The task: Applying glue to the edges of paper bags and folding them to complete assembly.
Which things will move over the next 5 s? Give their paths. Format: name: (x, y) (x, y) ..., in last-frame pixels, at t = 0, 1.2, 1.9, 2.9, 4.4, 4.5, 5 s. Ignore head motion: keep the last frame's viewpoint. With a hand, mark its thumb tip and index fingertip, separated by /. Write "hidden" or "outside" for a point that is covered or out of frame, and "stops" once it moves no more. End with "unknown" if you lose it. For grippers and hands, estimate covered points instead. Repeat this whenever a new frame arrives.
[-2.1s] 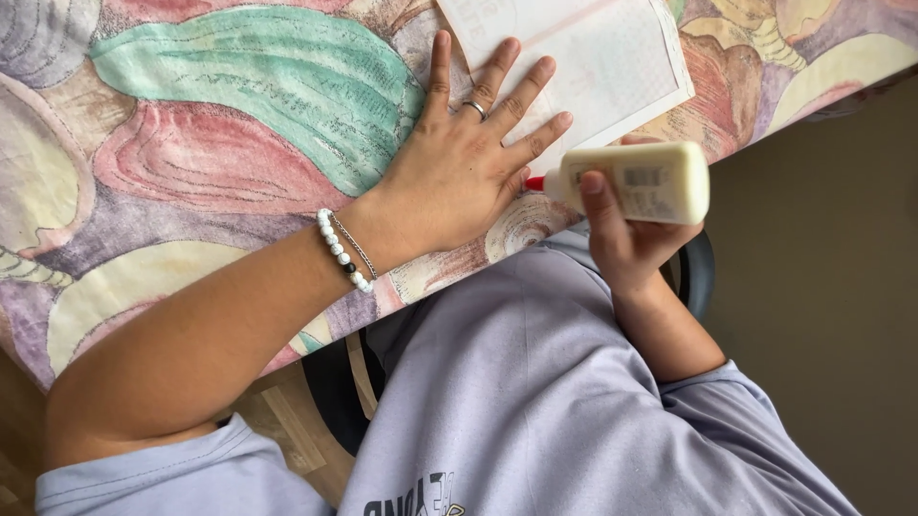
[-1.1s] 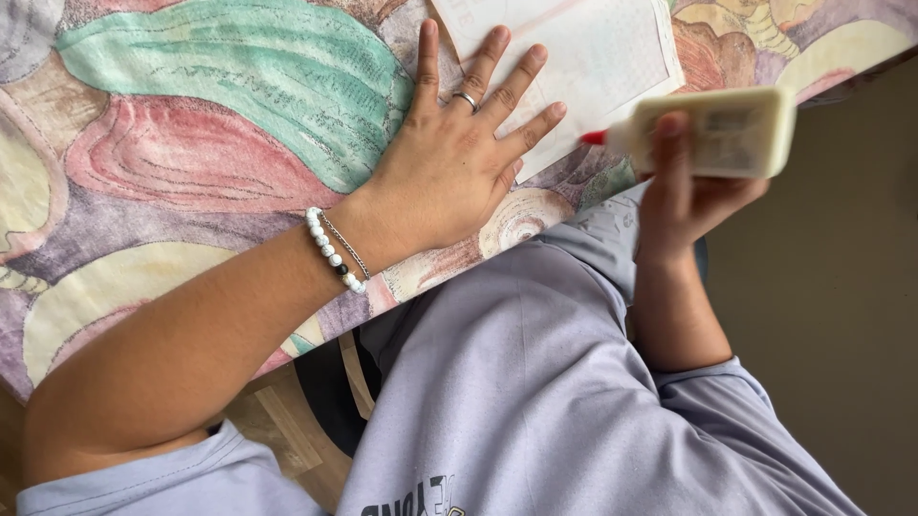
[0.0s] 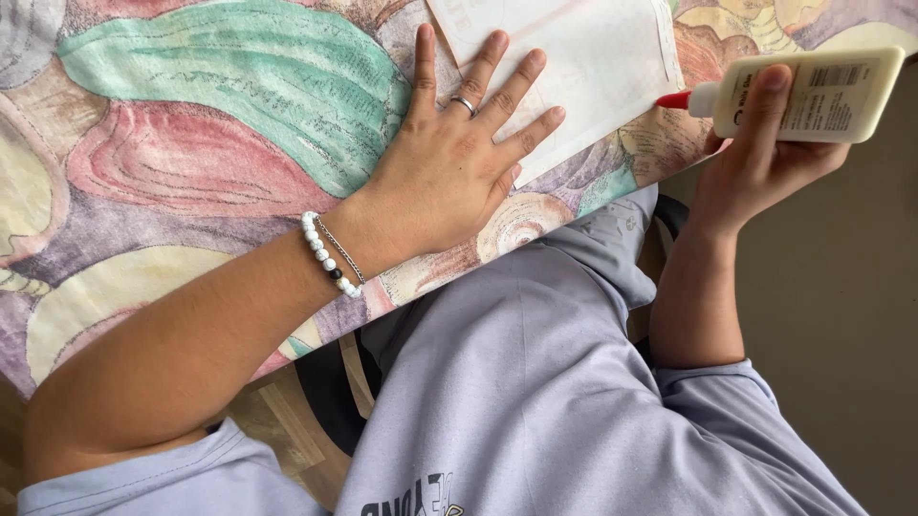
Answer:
white glue bottle with red nozzle: (796, 96) (839, 79) (832, 58) stops
orange and white Waffle Haus paper bag: (567, 57) (567, 57) (588, 87) (569, 266) (614, 160) (617, 160) (625, 159)
left hand: (525, 173)/(566, 112) (523, 171)/(563, 116) (537, 203)/(564, 177) (546, 155)/(547, 192) (567, 164)/(562, 96) (596, 146)/(592, 73) (595, 121)/(595, 107)
right hand: (769, 76)/(813, 88) (842, 56)/(818, 72) (678, 37)/outside (632, 218)/(607, 173) (687, 128)/(826, 11) (684, 130)/(826, 9) (700, 143)/(889, 16)

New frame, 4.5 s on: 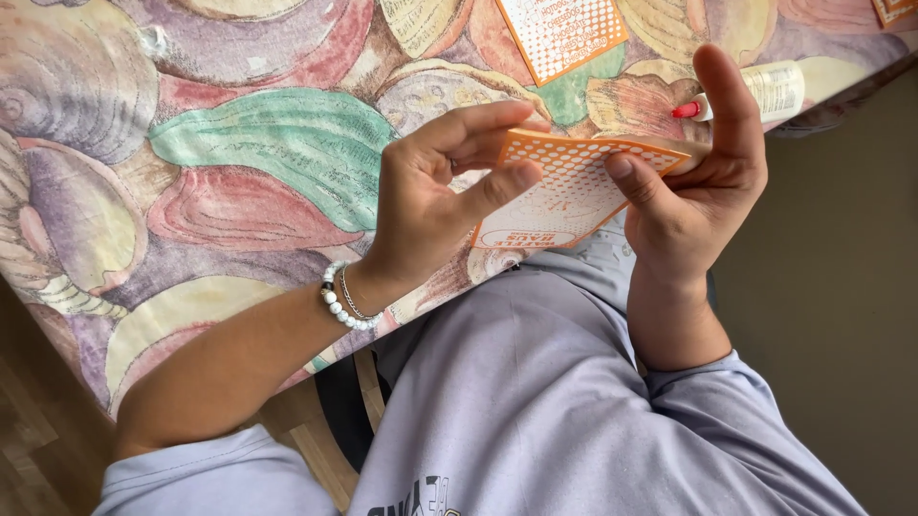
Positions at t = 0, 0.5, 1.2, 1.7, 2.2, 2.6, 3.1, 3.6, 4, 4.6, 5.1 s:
orange and white Waffle Haus paper bag: (567, 186) (571, 186) (544, 165) (541, 101) (565, 157) (572, 143) (573, 142) (565, 154) (575, 165) stops
left hand: (532, 175)/(527, 122) (524, 156)/(525, 146) (518, 172)/(521, 159) (426, 90)/(437, 69) (496, 127)/(492, 120) (471, 105)/(468, 98) (476, 110)/(469, 102) (469, 101)/(469, 106) (526, 222)/(528, 150) (504, 246)/(507, 162) (512, 246)/(516, 167)
right hand: (619, 160)/(717, 60) (632, 169)/(761, 63) (538, 185)/(546, 136) (587, 170)/(638, 53) (590, 185)/(620, 78) (646, 147)/(728, 70) (664, 134)/(736, 60) (657, 119)/(710, 56) (602, 90)/(594, 73) (596, 102)/(582, 114) (673, 147)/(674, 108)

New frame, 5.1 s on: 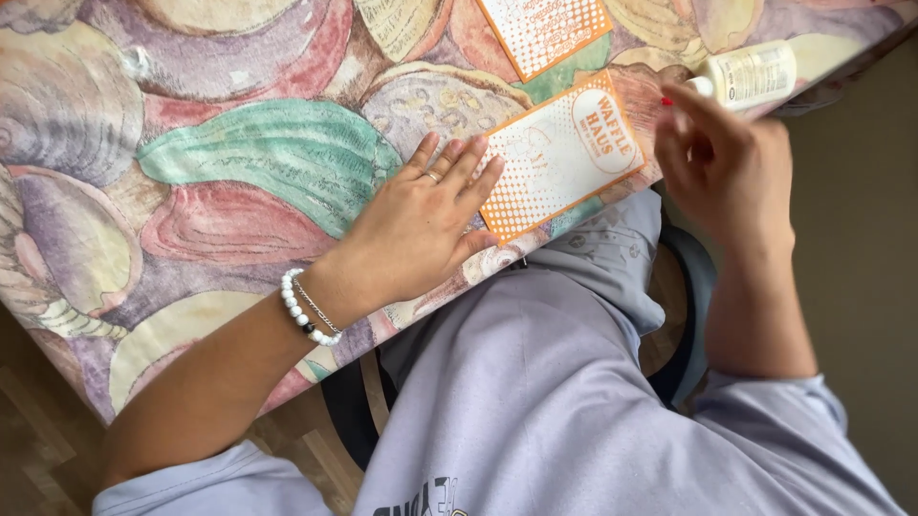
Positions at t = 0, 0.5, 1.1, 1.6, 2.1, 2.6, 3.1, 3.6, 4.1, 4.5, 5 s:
orange and white Waffle Haus paper bag: (556, 158) (627, 151) (598, 166) (595, 168) (604, 163) (679, 107) (775, 36) outside outside outside hidden
orange and white Waffle Haus paper bag: (545, 29) (545, 29) (545, 29) (545, 29) (545, 29) (545, 29) (545, 29) outside outside (500, 20) (508, 36)
left hand: (502, 242)/(501, 162) (551, 255)/(544, 201) (569, 122)/(557, 131) (535, 86)/(561, 110) (509, 45)/(517, 94) (540, 85)/(524, 91) (539, 109)/(521, 41) (503, 52)/(515, 21) (496, 0)/outside (489, 122)/(499, 53) (491, 130)/(498, 65)
right hand: (660, 133)/(659, 93) (659, 190)/(743, 131) (635, 182)/(689, 115) (634, 182)/(691, 115) (640, 179)/(699, 109) unknown

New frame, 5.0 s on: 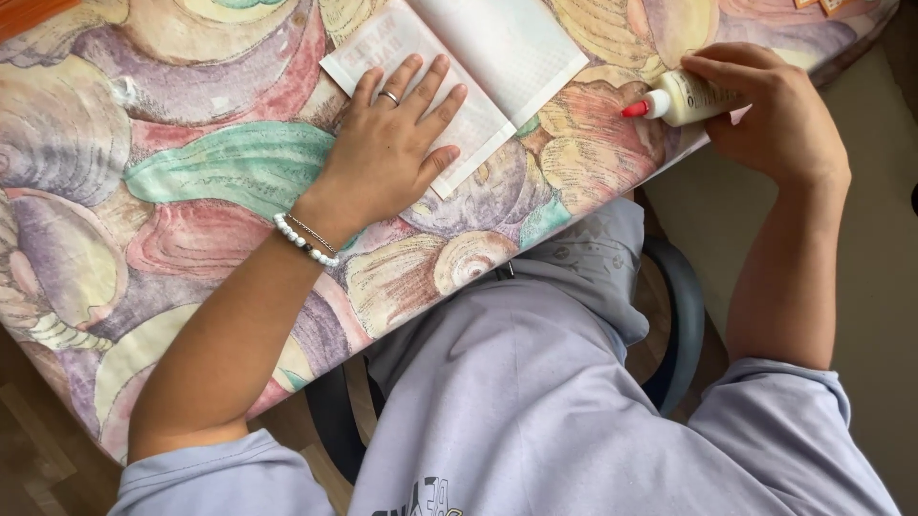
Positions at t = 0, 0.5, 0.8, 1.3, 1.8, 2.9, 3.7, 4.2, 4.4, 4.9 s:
white glue bottle with red nozzle: (700, 95) (783, 61) (556, 127) (499, 169) (520, 146) (550, 130) (560, 129) (597, 102) (573, 123) (606, 107)
orange and white Waffle Haus paper bag: (459, 64) (452, 70) (445, 78) (442, 84) (447, 88) (474, 102) stops
left hand: (457, 150)/(462, 89) (457, 145)/(460, 74) (460, 158)/(473, 95) (457, 185)/(478, 106) (456, 180)/(477, 105) (452, 176)/(478, 106) (456, 175)/(478, 104) (449, 176)/(478, 106) stops
right hand: (717, 115)/(685, 63) (864, 17)/(819, 11) (522, 130)/(547, 97) (454, 183)/(456, 162) (480, 150)/(500, 139) (517, 121)/(552, 107) (531, 118)/(566, 110) (569, 91)/(620, 87) (548, 113)/(579, 105) (580, 100)/(632, 91)

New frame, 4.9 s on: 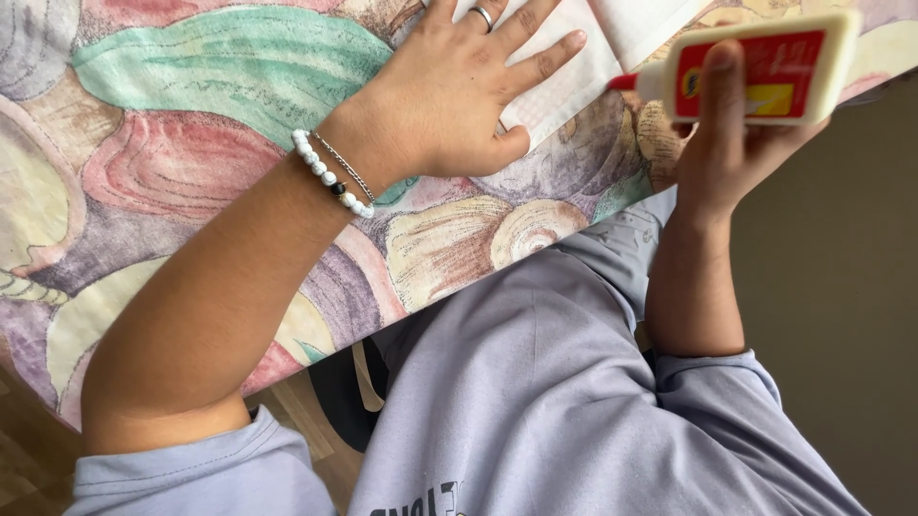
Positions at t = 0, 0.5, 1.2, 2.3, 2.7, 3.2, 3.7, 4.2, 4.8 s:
white glue bottle with red nozzle: (749, 72) (818, 92) (894, 140) (735, 164) (709, 171) (725, 168) (765, 150) (779, 138) (843, 129)
orange and white Waffle Haus paper bag: (592, 36) (547, 28) (595, 39) (622, 49) (614, 58) stops
left hand: (522, 125)/(578, 38) (564, 160)/(572, 45) (602, 106)/(619, 4) (566, 170)/(610, 103) stops
right hand: (721, 57)/(786, 56) (826, 75)/(877, 47) (889, 123)/outside (688, 144)/(712, 134) (666, 148)/(694, 139) (684, 145)/(718, 135) (730, 126)/(790, 130) (754, 116)/(842, 98) (832, 100)/(871, 108)

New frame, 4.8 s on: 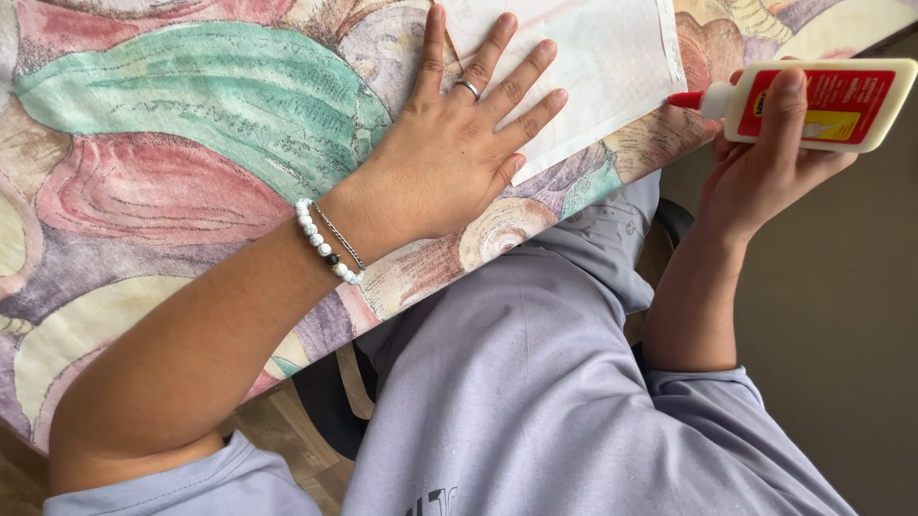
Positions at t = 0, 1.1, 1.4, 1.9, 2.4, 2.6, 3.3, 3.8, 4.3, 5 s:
white glue bottle with red nozzle: (810, 106) (852, 61) (823, 47) (862, 54) stops
orange and white Waffle Haus paper bag: (571, 47) (571, 47) (570, 47) (575, 59) (575, 53) (574, 53) (617, 169) (563, 218) (662, 148) (643, 169)
left hand: (530, 162)/(569, 95) (528, 162)/(564, 100) (546, 176)/(582, 131) (541, 191)/(562, 158) (538, 186)/(562, 158) (539, 185)/(564, 155) outside (564, 157)/(573, 171) (588, 172)/(592, 128) (613, 149)/(610, 108)
right hand: (796, 77)/(839, 82) (852, 32)/(819, 50) (861, 14)/outside (621, 13)/outside outside outside (706, 112)/(707, 121) (673, 151)/(651, 152) outside (716, 141)/(912, 22)

